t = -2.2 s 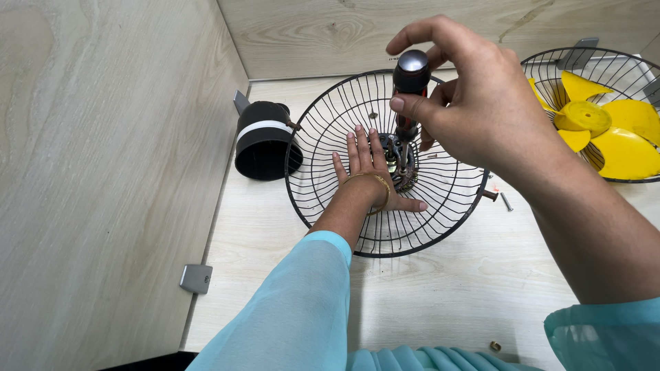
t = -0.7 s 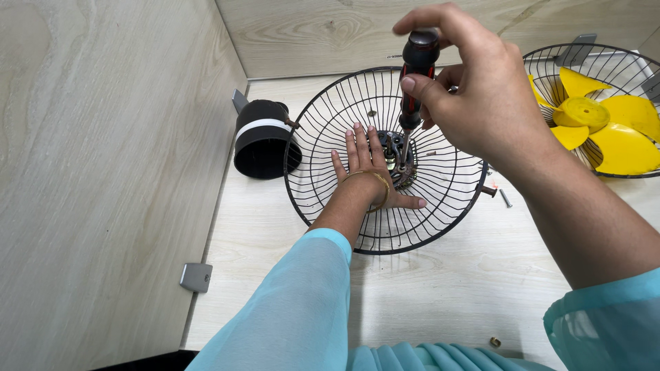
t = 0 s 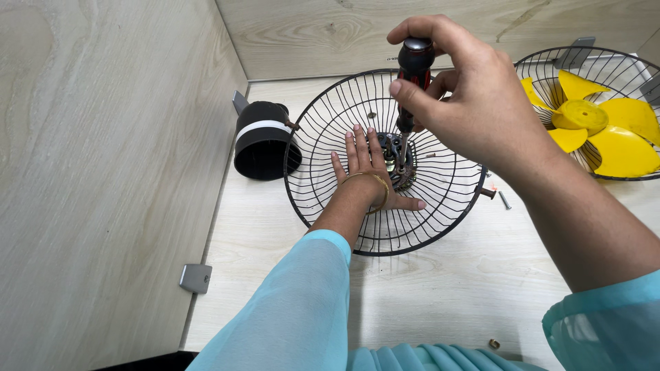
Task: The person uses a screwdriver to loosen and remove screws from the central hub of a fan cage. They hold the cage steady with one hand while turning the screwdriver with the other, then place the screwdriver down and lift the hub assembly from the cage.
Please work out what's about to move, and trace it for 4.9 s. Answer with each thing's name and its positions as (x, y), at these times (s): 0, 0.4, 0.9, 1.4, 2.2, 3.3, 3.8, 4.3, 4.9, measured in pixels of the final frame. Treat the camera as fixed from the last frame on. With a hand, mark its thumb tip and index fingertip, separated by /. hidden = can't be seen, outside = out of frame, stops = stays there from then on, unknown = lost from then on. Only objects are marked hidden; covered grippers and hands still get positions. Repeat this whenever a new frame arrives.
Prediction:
right hand: (399, 87)/(397, 44) (406, 87)/(399, 35) (399, 92)/(393, 40) (406, 85)/(396, 41) (401, 91)/(389, 47) (402, 83)/(403, 34) (393, 85)/(396, 45) (400, 79)/(394, 31) (404, 76)/(396, 30)

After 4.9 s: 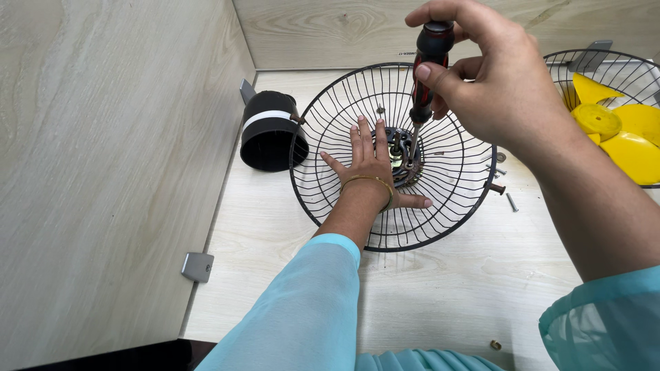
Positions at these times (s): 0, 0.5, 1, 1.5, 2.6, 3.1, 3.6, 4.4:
black and red screwdriver: (426, 87) (426, 88) (426, 89) (421, 92) (409, 95) (423, 91) (427, 91) (434, 97)
right hand: (422, 70)/(415, 21) (418, 76)/(418, 22) (418, 78)/(420, 28) (415, 80)/(411, 36) (408, 80)/(394, 29) (418, 71)/(410, 24) (421, 74)/(412, 29) (421, 88)/(421, 48)

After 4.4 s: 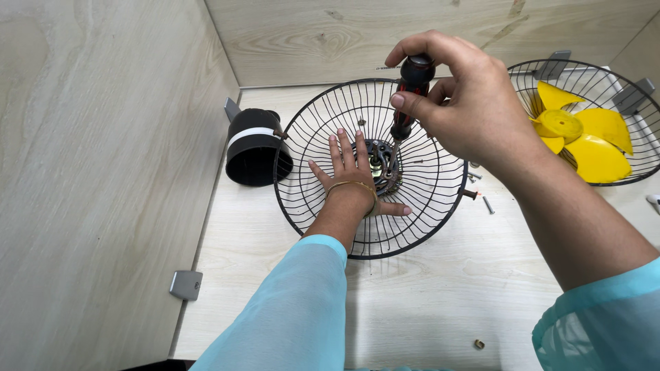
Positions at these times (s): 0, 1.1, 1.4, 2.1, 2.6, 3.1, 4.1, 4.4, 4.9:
black and red screwdriver: (407, 109) (401, 105) (398, 104) (403, 104) (403, 107) (402, 115) (398, 100) (392, 108) (402, 107)
left hand: (410, 217)/(358, 133) (411, 216)/(359, 133) (410, 214)/(358, 132) (409, 214)/(357, 133) (415, 211)/(360, 131) (416, 201)/(364, 135) stops
right hand: (395, 101)/(393, 64) (396, 91)/(384, 52) (391, 81)/(380, 42) (389, 97)/(401, 48) (392, 98)/(394, 50) (401, 109)/(399, 61) (400, 78)/(400, 50) (385, 96)/(376, 48) (397, 90)/(387, 46)

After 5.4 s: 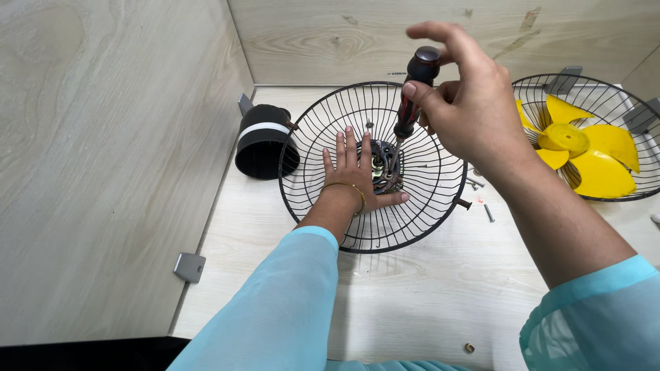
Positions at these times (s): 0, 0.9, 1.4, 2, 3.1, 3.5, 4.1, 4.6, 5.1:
black and red screwdriver: (411, 106) (401, 108) (395, 108) (407, 105) (395, 104) (408, 103) (411, 108) (412, 102) (400, 102)
left hand: (409, 204)/(366, 133) (414, 204)/(370, 132) (414, 203)/(368, 134) (416, 203)/(371, 134) (415, 200)/(370, 132) (415, 202)/(361, 132) (411, 185)/(355, 130) (409, 191)/(361, 129) (412, 192)/(365, 130)
right hand: (410, 90)/(417, 38) (406, 96)/(405, 49) (399, 92)/(397, 81) (396, 92)/(408, 48) (389, 88)/(382, 47) (405, 85)/(405, 42) (399, 102)/(412, 62) (402, 90)/(414, 64) (389, 97)/(391, 62)

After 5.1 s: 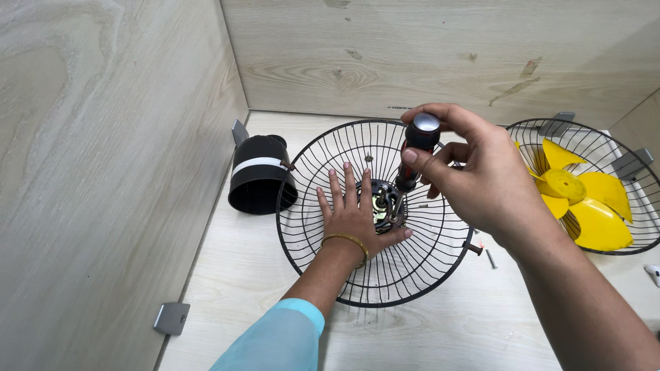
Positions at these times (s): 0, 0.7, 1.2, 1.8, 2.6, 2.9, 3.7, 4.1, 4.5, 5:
black and red screwdriver: (412, 161) (410, 163) (418, 156) (407, 163) (412, 160) (417, 157) (414, 155) (404, 148) (412, 155) (414, 156)
right hand: (402, 156)/(404, 120) (407, 156)/(410, 113) (416, 139)/(420, 99) (394, 153)/(408, 113) (414, 146)/(413, 104) (417, 146)/(418, 92) (424, 149)/(422, 102) (410, 140)/(402, 94) (406, 142)/(409, 100) (400, 150)/(419, 105)

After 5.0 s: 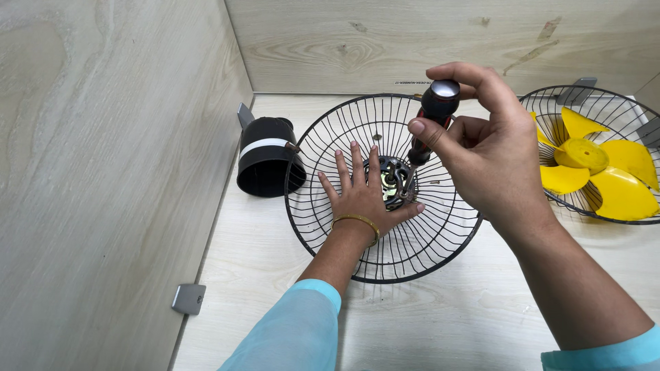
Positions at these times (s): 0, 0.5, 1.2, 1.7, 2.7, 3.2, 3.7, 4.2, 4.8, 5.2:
black and red screwdriver: (427, 130) (422, 135) (428, 131) (428, 139) (453, 141) (453, 147) (432, 136) (423, 141) (419, 136) (427, 132)
right hand: (412, 124)/(431, 74) (411, 128)/(420, 82) (429, 119)/(439, 71) (430, 133)/(430, 78) (444, 146)/(453, 98) (445, 157)/(453, 110) (421, 138)/(426, 102) (412, 143)/(413, 105) (413, 138)/(411, 98) (419, 120)/(419, 84)

